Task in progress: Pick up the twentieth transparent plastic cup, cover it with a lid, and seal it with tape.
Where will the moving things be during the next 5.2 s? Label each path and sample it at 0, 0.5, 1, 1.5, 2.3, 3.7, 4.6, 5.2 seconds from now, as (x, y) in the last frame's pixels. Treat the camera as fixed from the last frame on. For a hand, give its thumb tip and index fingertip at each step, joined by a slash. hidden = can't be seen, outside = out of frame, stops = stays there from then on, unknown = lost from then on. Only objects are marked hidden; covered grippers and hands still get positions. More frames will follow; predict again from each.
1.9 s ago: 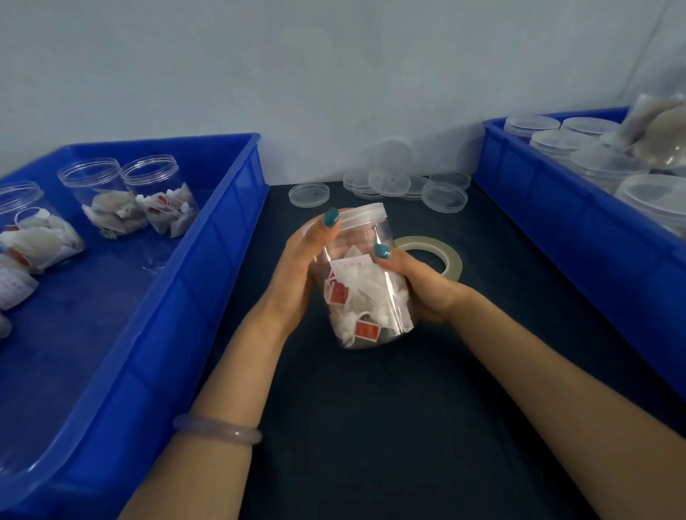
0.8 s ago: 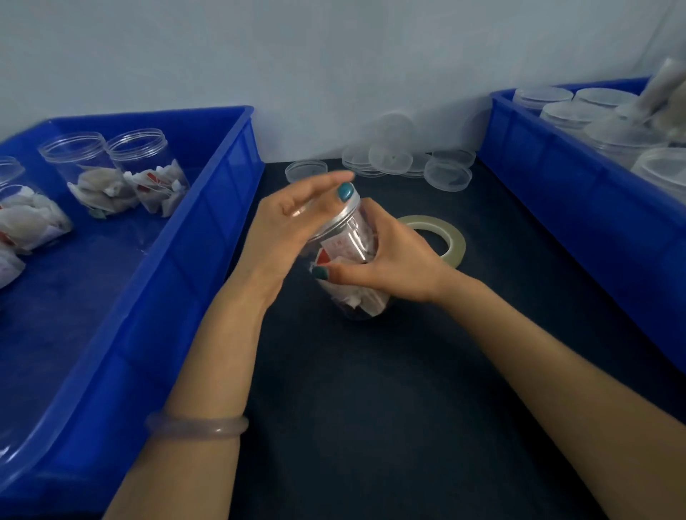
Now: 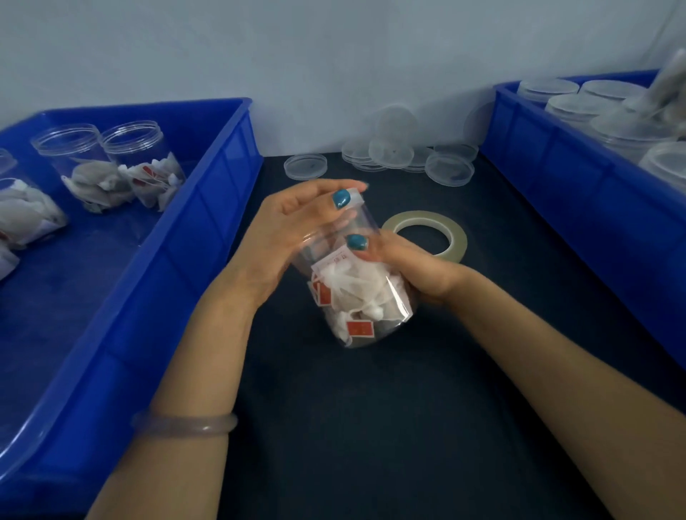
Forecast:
clear plastic jar of tea bags: (352, 274) (331, 247) (355, 241) (354, 241) (353, 240) (353, 240) (349, 240) (353, 268)
clear round plastic lid: (330, 213) (308, 192) (351, 193) (355, 196) (362, 201) (362, 201) (342, 196) (352, 197)
roll of clear yellowish tape: (424, 239) (416, 243) (418, 225) (430, 163) (438, 160) (446, 177) (435, 189) (432, 191)
left hand: (350, 199)/(364, 187) (342, 194)/(338, 166) (379, 198)/(367, 165) (403, 189)/(390, 149) (362, 175)/(355, 181) (287, 197)/(280, 198) (389, 216)/(319, 171) (359, 198)/(375, 200)
right hand: (334, 261)/(323, 257) (370, 213)/(376, 218) (427, 228)/(428, 234) (442, 195)/(424, 192) (396, 202)/(426, 208) (411, 191)/(453, 212) (409, 193)/(438, 218) (411, 186)/(449, 213)

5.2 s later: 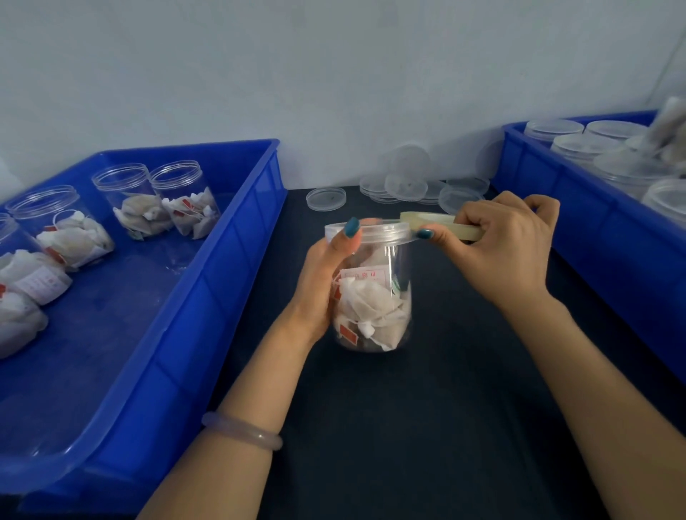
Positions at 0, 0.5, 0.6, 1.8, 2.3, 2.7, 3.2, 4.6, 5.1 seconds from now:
clear plastic jar of tea bags: (371, 292) (374, 301) (374, 297) (374, 284) (383, 287) (378, 278) (358, 293) (367, 284) (386, 284)
clear round plastic lid: (370, 231) (376, 243) (376, 240) (372, 231) (386, 237) (373, 236) (350, 235) (375, 232) (387, 230)
roll of clear yellowish tape: (442, 225) (434, 251) (432, 248) (453, 232) (449, 242) (444, 236) (464, 228) (434, 230) (436, 232)
left hand: (376, 231)/(391, 232) (375, 267)/(371, 233) (373, 263)/(372, 232) (400, 262)/(368, 221) (398, 273)/(364, 208) (407, 271)/(369, 219) (362, 254)/(374, 228) (335, 222)/(364, 212) (457, 262)/(387, 202)
right hand: (423, 220)/(459, 244) (415, 245)/(410, 276) (414, 248)/(401, 268) (438, 232)/(452, 245) (425, 246)/(438, 249) (420, 244)/(436, 249) (455, 219)/(474, 245) (421, 239)/(444, 254) (434, 244)/(439, 245)

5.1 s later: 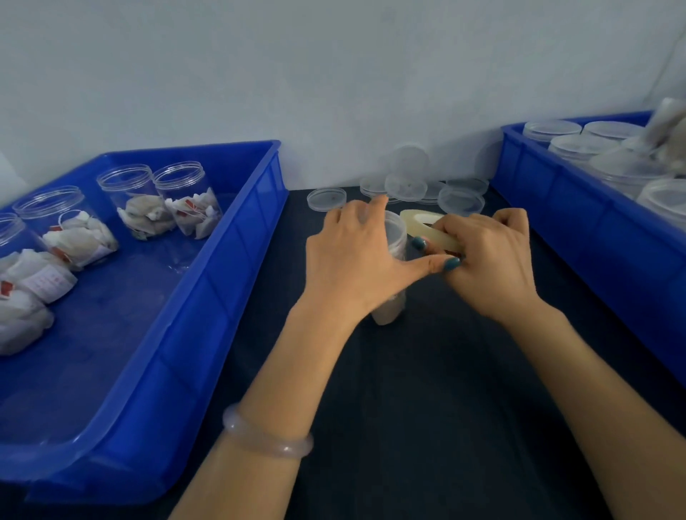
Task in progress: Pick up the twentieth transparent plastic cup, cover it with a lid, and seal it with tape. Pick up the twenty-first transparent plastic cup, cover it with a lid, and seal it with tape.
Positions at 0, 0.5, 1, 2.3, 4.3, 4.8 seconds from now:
clear plastic jar of tea bags: (384, 281) (383, 280) (386, 293) (432, 214) hidden hidden
clear round plastic lid: (386, 229) (389, 232) (393, 242) (452, 161) hidden hidden
roll of clear yellowish tape: (434, 231) (443, 213) (478, 191) (422, 265) stops
left hand: (454, 260)/(386, 202) (414, 241)/(392, 207) (416, 252)/(404, 224) (367, 265)/(385, 262) unknown
right hand: (432, 242)/(438, 244) (427, 226)/(434, 231) (470, 190)/(469, 205) (425, 215)/(473, 165) unknown

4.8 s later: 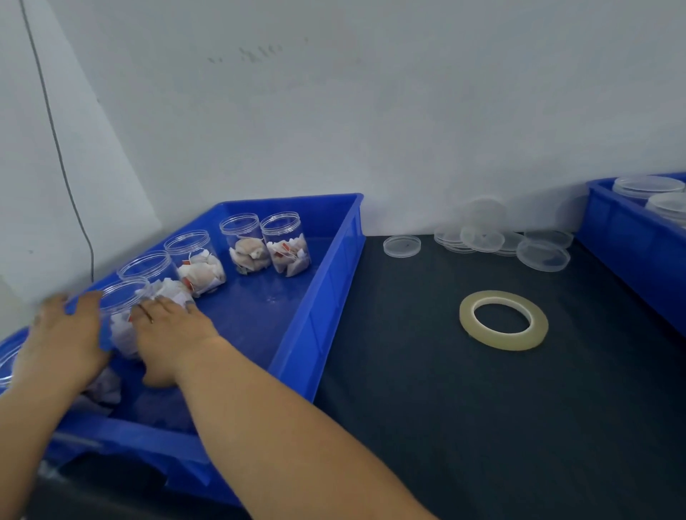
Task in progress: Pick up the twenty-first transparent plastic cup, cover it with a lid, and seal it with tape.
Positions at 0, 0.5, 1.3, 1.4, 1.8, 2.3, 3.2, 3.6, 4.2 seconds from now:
clear plastic jar of tea bags: (95, 361) (111, 326) (440, 306) (434, 312) (437, 315) (446, 312) (454, 315) (453, 316) (450, 319)
clear round plastic lid: (542, 255) (542, 255) (542, 255) (542, 255) (542, 255) (553, 256) (450, 273) (452, 278) (435, 276)

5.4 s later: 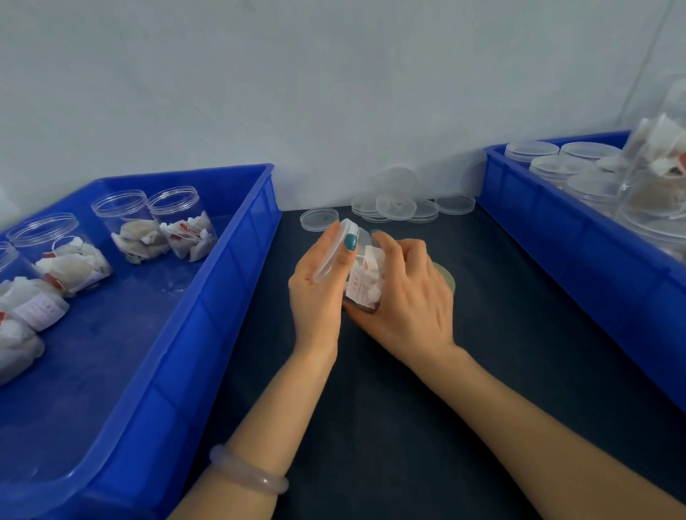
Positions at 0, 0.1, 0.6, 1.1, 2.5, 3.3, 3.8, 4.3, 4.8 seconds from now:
roll of clear yellowish tape: (434, 281) (434, 281) (434, 281) (434, 281) (461, 245) (420, 239) (426, 222) (427, 222) (451, 229)
clear plastic jar of tea bags: (364, 273) (364, 276) (357, 281) (350, 303) (371, 298) stops
clear round plastic lid: (336, 250) (336, 249) (342, 231) (331, 255) (359, 256) stops
left hand: (357, 244)/(347, 224) (359, 244)/(349, 224) (313, 242)/(315, 211) (352, 254)/(342, 228) (400, 262)/(393, 227) (362, 234)/(355, 228) (354, 234)/(351, 218) (364, 249)/(360, 248) (332, 299)/(333, 299)
right hand: (340, 299)/(380, 235) (339, 304)/(376, 239) (344, 285)/(354, 259) (338, 321)/(343, 287) (465, 206)/(462, 242) (405, 247)/(428, 255) (408, 232)/(429, 240) (414, 244)/(431, 240) (419, 256)/(460, 253)

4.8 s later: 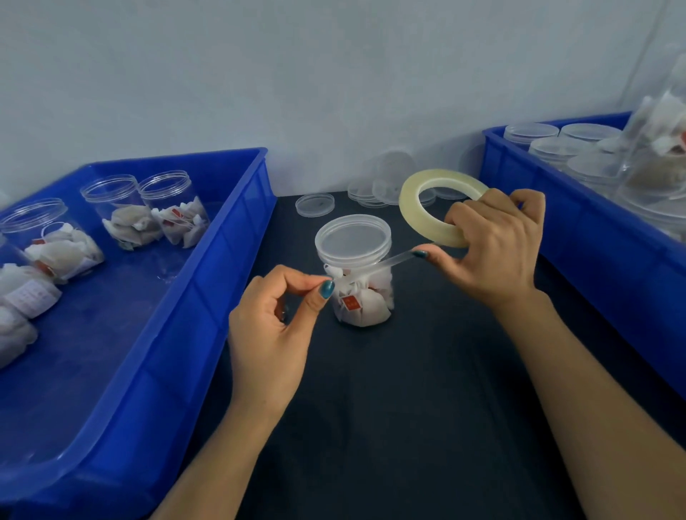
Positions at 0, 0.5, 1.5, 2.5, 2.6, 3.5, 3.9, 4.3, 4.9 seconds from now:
roll of clear yellowish tape: (447, 207) (443, 208) (424, 216) (417, 226) (413, 228) (405, 250) (419, 233) (425, 227) (432, 231)
clear plastic jar of tea bags: (359, 278) (359, 278) (359, 278) (349, 282) (351, 288) (344, 278) (329, 270) (346, 276) (357, 272)
clear round plastic lid: (354, 238) (354, 238) (360, 235) (351, 227) (352, 230) (352, 229) (338, 221) (350, 219) (368, 221)
left hand: (326, 281)/(327, 282) (317, 263)/(317, 264) (337, 256)/(334, 233) (362, 246)/(349, 232) (362, 247)/(355, 236) (349, 232)/(330, 212) (371, 250)/(314, 205) (368, 251)/(343, 218) (379, 254)/(350, 205)
right hand: (415, 238)/(457, 236) (409, 229)/(450, 234) (405, 228)/(433, 234) (402, 222)/(432, 247) (398, 224)/(429, 249) (389, 244)/(400, 267) (410, 222)/(421, 256) (411, 221)/(435, 249) (406, 235)/(427, 249)

